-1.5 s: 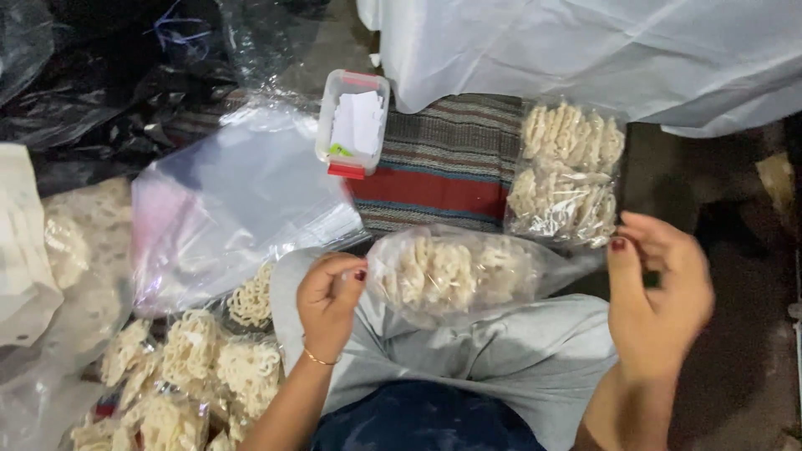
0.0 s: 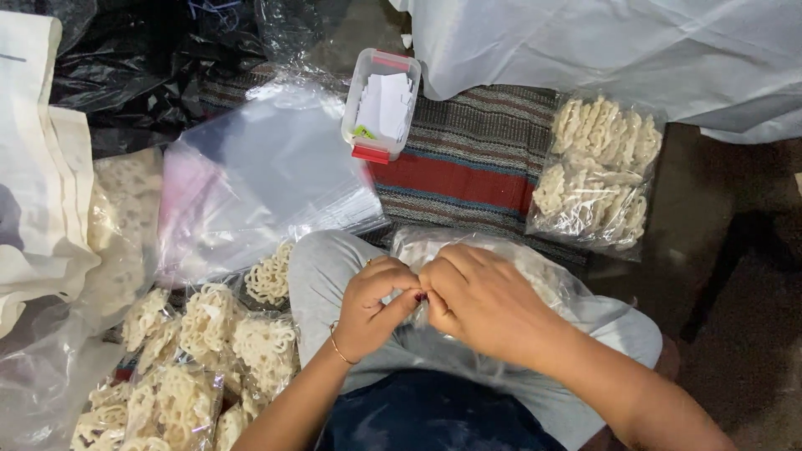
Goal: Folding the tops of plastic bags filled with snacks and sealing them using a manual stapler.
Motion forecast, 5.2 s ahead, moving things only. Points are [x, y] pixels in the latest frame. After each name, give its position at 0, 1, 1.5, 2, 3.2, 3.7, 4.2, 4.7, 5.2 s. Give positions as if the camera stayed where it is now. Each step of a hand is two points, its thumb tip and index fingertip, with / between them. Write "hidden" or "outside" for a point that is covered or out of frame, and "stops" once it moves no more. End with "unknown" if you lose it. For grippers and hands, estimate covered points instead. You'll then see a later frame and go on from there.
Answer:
clear plastic bag of crackers: [482, 269] [484, 279] [478, 273] [476, 271] [478, 275] [480, 284] [482, 286] [460, 305] [445, 317]
left hand: [423, 286]/[426, 293] [368, 284]/[377, 283] [358, 269]/[362, 267] [356, 274]/[360, 269] [387, 272]/[391, 263] [396, 293]/[396, 265] [376, 297]/[386, 290] [367, 318]/[372, 332] [347, 380]/[356, 412]
right hand: [424, 284]/[440, 290] outside unknown

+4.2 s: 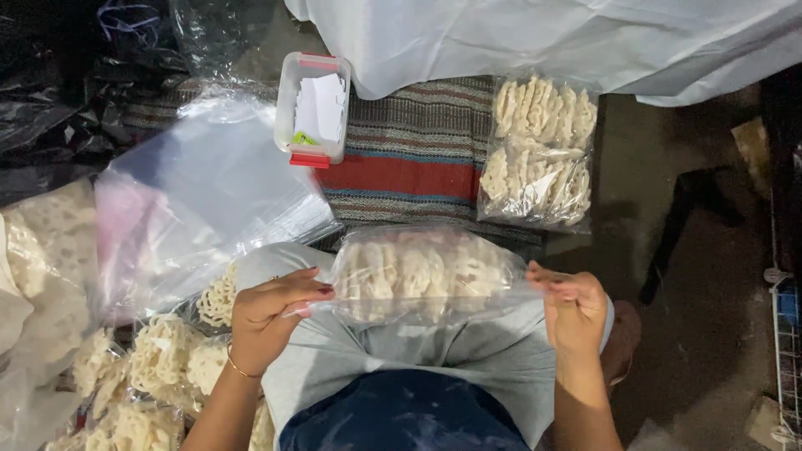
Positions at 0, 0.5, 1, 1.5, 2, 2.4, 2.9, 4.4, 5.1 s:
clear plastic bag of crackers: [426, 276] [410, 298] [403, 311] [401, 312] [401, 311] [400, 311] [391, 308] [378, 294] [390, 267]
left hand: [315, 303]/[325, 294] [313, 324]/[322, 338] [304, 390]/[318, 421] [303, 392]/[317, 422] [300, 397]/[310, 423] [303, 392]/[316, 418] [299, 384]/[314, 414] [299, 365]/[298, 366] [345, 333]/[327, 298]
right hand: [567, 293]/[553, 290] [547, 327]/[536, 333] [525, 382]/[516, 402] [509, 384]/[507, 402] [506, 369]/[508, 401] [491, 374]/[502, 394] [474, 400]/[482, 354] [394, 362]/[383, 322] [429, 323]/[425, 291]

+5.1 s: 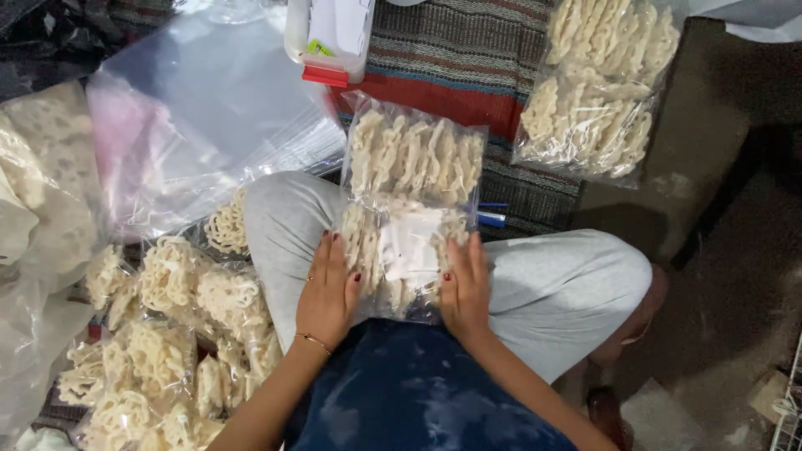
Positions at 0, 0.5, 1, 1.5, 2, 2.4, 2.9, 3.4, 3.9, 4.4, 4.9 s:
clear plastic bag of crackers: [409, 210] [407, 206] [424, 203] [439, 219] [429, 229] [437, 226] [433, 227] [434, 226] [438, 220] [440, 222] [441, 226]
blue stapler: [490, 215] [490, 215] [490, 215] [490, 215] [490, 215] [490, 215] [490, 215] [489, 216] [488, 216] [501, 194] [535, 139]
left hand: [356, 275]/[339, 238] [349, 269]/[321, 236] [419, 281]/[397, 222] [458, 236]/[452, 223] [451, 206]/[460, 204] [453, 205]/[461, 190] [436, 204]/[434, 154] [439, 191]/[444, 183] [438, 199]/[440, 200] [442, 190]/[444, 189] [450, 170]/[449, 169]
right hand: [445, 274]/[444, 240] [425, 276]/[447, 236] [468, 263]/[465, 237] [482, 248]/[492, 199] [438, 233]/[454, 193] [456, 210]/[463, 187] [450, 202]/[447, 200] [457, 186]/[452, 180] [485, 196]/[486, 182] [466, 199]/[474, 198] [539, 179]/[532, 89]

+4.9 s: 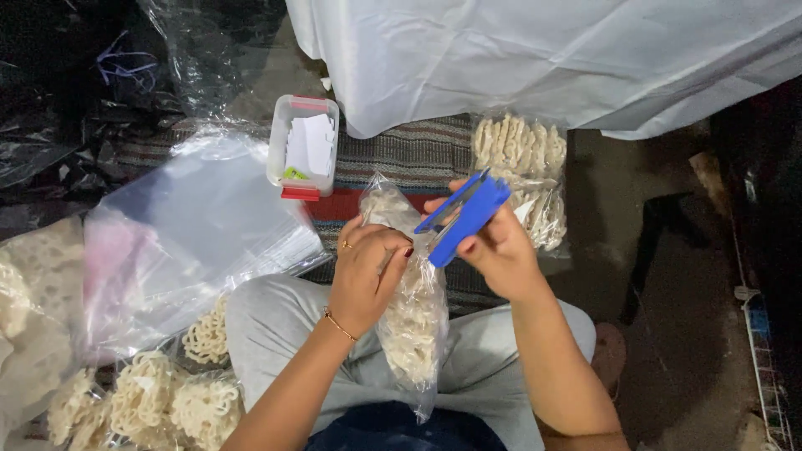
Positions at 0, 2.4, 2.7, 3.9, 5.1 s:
blue stapler: [462, 219] [475, 277] stops
left hand: [408, 249]/[408, 248] [390, 241]/[386, 243] [370, 223]/[368, 229] [438, 287]/[427, 230] [418, 263]/[419, 241]

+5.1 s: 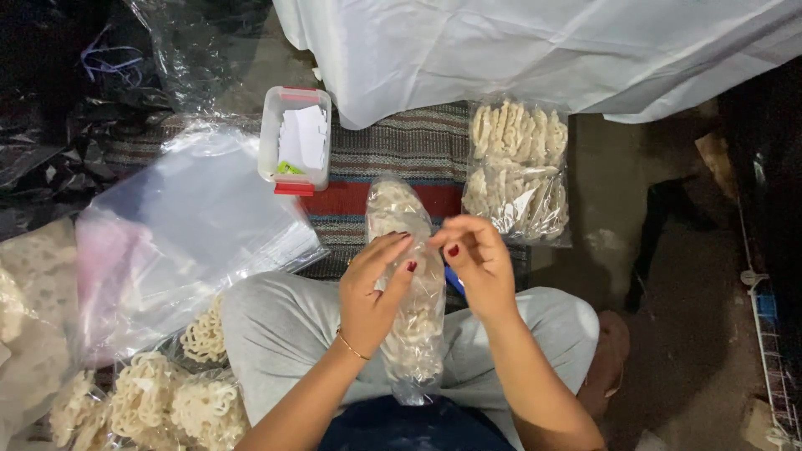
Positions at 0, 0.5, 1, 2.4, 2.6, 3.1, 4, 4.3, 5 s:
blue stapler: [455, 281] [455, 281] [455, 281] [455, 281] [453, 278] [452, 277] [447, 237] [445, 234] [453, 264]
left hand: [412, 260]/[412, 238] [412, 247]/[414, 255] [410, 261]/[412, 250] [408, 265]/[410, 263] [408, 255]/[411, 256] [398, 248]/[399, 250] [403, 251]/[403, 248] [426, 269]/[407, 251] [410, 253]/[398, 233]
right hand: [440, 248]/[439, 236] [416, 268]/[422, 248] [419, 263]/[420, 259] [416, 262]/[416, 258] [428, 248]/[429, 250] [464, 281]/[472, 282] [431, 262]/[429, 231] [425, 257]/[420, 228] [444, 279]/[466, 256]

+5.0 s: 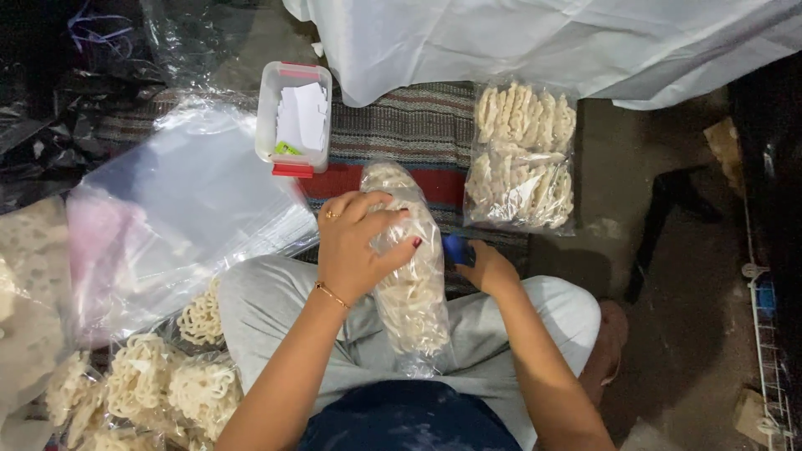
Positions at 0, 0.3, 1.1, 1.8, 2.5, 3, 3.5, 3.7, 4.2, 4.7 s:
clear plastic bag of crackers: [406, 266] [394, 267] [430, 275] [454, 267] [451, 266] [413, 213] [445, 194] [519, 160] [545, 144] [556, 131]
left hand: [416, 238]/[405, 217] [382, 238]/[381, 218] [466, 326]/[470, 274] [418, 315]/[407, 310] [407, 323]/[409, 311] [353, 309]/[357, 274] [421, 265]/[387, 223] [492, 199]/[456, 172] [526, 174]/[483, 154] [531, 128]/[505, 138]
right hand: [448, 265]/[470, 243] [430, 289]/[399, 294] [450, 320]/[434, 314] [551, 309]/[563, 286] [547, 265]/[517, 252] [518, 306]/[510, 258] [546, 256]/[531, 245] [571, 212]/[592, 199] [591, 188]/[610, 178] [606, 190]/[585, 193]

